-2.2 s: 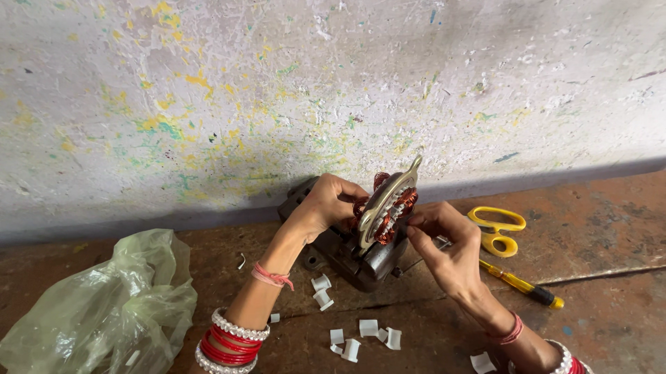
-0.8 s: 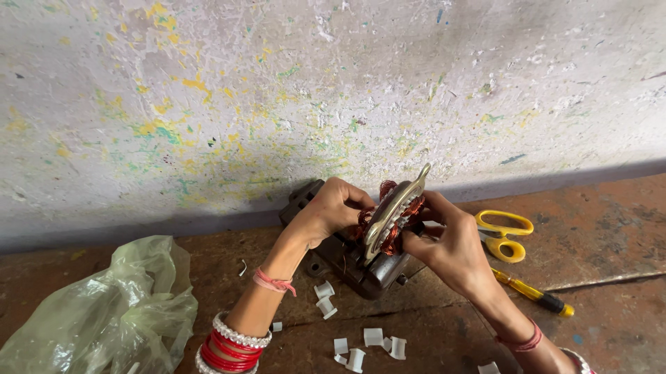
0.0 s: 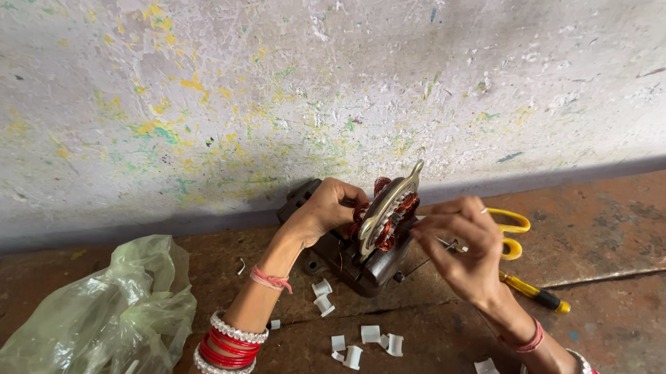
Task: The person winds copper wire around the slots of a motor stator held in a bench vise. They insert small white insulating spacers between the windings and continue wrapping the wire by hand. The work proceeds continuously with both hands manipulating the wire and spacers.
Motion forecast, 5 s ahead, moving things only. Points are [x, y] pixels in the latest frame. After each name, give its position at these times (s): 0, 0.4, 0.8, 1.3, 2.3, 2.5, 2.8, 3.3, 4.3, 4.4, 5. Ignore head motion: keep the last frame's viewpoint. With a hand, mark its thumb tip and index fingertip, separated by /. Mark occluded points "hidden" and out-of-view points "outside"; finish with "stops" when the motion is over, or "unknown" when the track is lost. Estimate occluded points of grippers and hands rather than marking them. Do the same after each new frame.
thin copper wire strand: [410, 232] [398, 243] [448, 312] [434, 316] [396, 240] [397, 239] [402, 238] [402, 235] [402, 229] [402, 229] [407, 233]
left hand: [371, 218]/[373, 216] [372, 219]/[374, 217] [372, 219]/[375, 216] [371, 219]/[373, 216] [373, 218]/[375, 213] [364, 212]/[369, 205] [340, 217]/[355, 190] [402, 243]/[340, 202] [401, 237]/[358, 198] [399, 239]/[360, 200] [401, 238]/[369, 209]
right hand: [415, 230]/[417, 226] [401, 245]/[399, 232] [402, 250]/[398, 241] [403, 244]/[402, 235] [402, 242]/[402, 233] [403, 242]/[403, 232] [412, 245]/[407, 235] [422, 246]/[408, 235] [422, 242]/[410, 224] [421, 244]/[407, 226] [421, 244]/[411, 229]

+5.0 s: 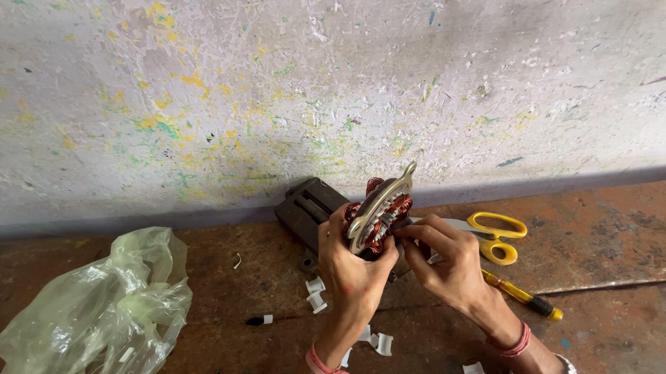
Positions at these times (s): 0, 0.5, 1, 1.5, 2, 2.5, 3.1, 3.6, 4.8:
thin copper wire strand: [396, 234] [401, 252] [404, 272] [407, 278] [401, 283] [419, 276] [414, 210] [416, 211] [405, 228]
left hand: [390, 237]/[360, 208] [389, 234]/[361, 215] [388, 235]/[361, 220] stops
right hand: [410, 245]/[401, 230] [423, 275]/[407, 251] [458, 346]/[432, 324] [456, 362]/[443, 349] [439, 372]/[431, 361] [451, 308]/[448, 307] [434, 203]/[436, 202] [429, 213]/[434, 212] [414, 233]/[417, 223]

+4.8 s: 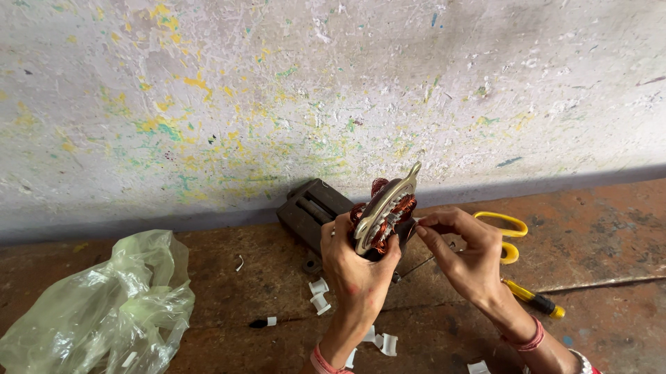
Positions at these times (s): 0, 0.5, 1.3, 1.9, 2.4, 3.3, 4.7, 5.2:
thin copper wire strand: [412, 228] [403, 238] [398, 238] [400, 238] [399, 239] [398, 234] [394, 243] [393, 234]
left hand: [393, 237]/[367, 223] [396, 237]/[369, 224] [395, 239]/[370, 226] [394, 242]/[369, 227] [392, 248]/[371, 229] [393, 246]/[371, 230] [369, 229]/[383, 223] [367, 222]/[380, 216]
right hand: [421, 232]/[424, 222] [417, 255]/[412, 239] [403, 256]/[405, 237] [402, 256]/[405, 242] [402, 251]/[404, 238] [400, 250]/[404, 237] [402, 246]/[400, 236] [405, 246]/[400, 231]

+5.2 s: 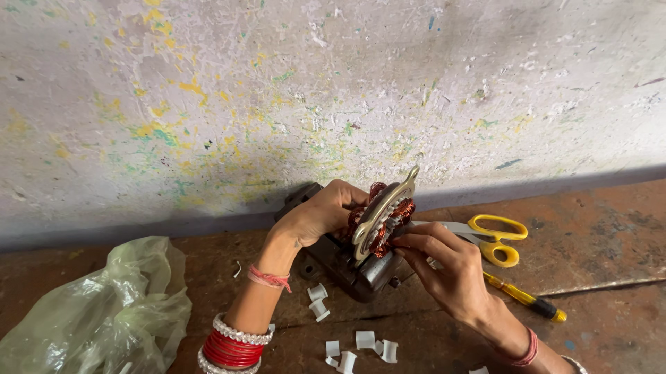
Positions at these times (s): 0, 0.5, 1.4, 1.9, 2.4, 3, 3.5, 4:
left hand: [365, 229]/[378, 223] [374, 219]/[375, 220] [358, 221]/[368, 208] [352, 221]/[364, 215] [355, 227]/[369, 222] [364, 229]/[371, 222] [369, 219]/[371, 218] [368, 220]/[372, 219]

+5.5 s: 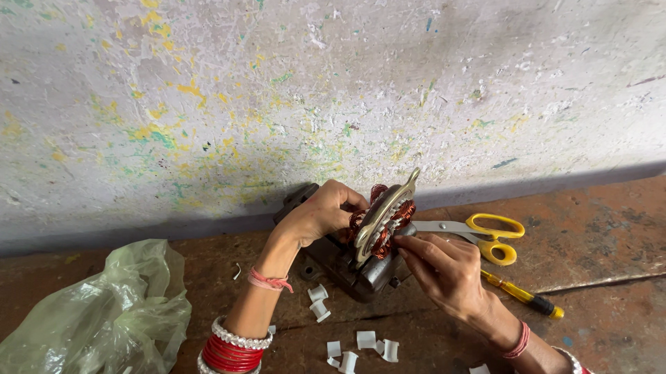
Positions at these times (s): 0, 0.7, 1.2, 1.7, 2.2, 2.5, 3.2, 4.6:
thin copper wire strand: [393, 240] [391, 242] [396, 241] [388, 244] [395, 240] [392, 242] [390, 238] [471, 287]
left hand: [367, 224]/[371, 223] [368, 224]/[374, 221] [365, 224]/[373, 222] [367, 225]/[374, 222] [360, 227]/[374, 221] [364, 229]/[374, 223] [360, 200]/[359, 192] [442, 291]/[455, 267]
right hand: [405, 254]/[401, 235] [411, 242]/[398, 236] [409, 250]/[404, 238] [409, 255]/[392, 240] [410, 251]/[401, 233] [411, 254]/[397, 236] [414, 258]/[400, 240] [503, 327]/[503, 313]

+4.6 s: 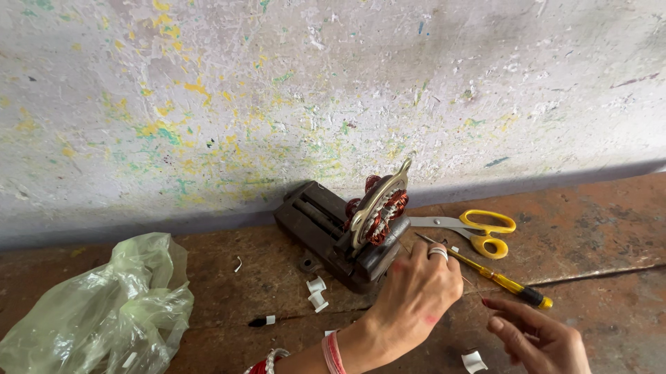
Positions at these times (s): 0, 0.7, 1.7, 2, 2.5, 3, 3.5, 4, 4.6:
thin copper wire strand: [464, 279] [469, 258] [459, 294] [454, 300] [455, 303] [464, 305] [455, 310] [445, 295] [436, 292]
left hand: [436, 281]/[448, 258] [427, 264]/[416, 233] [368, 216]/[380, 204] [375, 217]/[385, 204] [374, 219]/[385, 207] [374, 219]/[383, 208] [375, 218]/[386, 203] [373, 221]/[385, 204] [371, 216]/[374, 210]
right hand: [495, 319]/[495, 306] [519, 267]/[521, 258] [413, 205]/[409, 206] [408, 208]/[403, 209] [406, 216]/[400, 213] [412, 218]/[403, 220] [399, 219]/[394, 229] [422, 260]/[409, 241] [420, 258]/[412, 253]

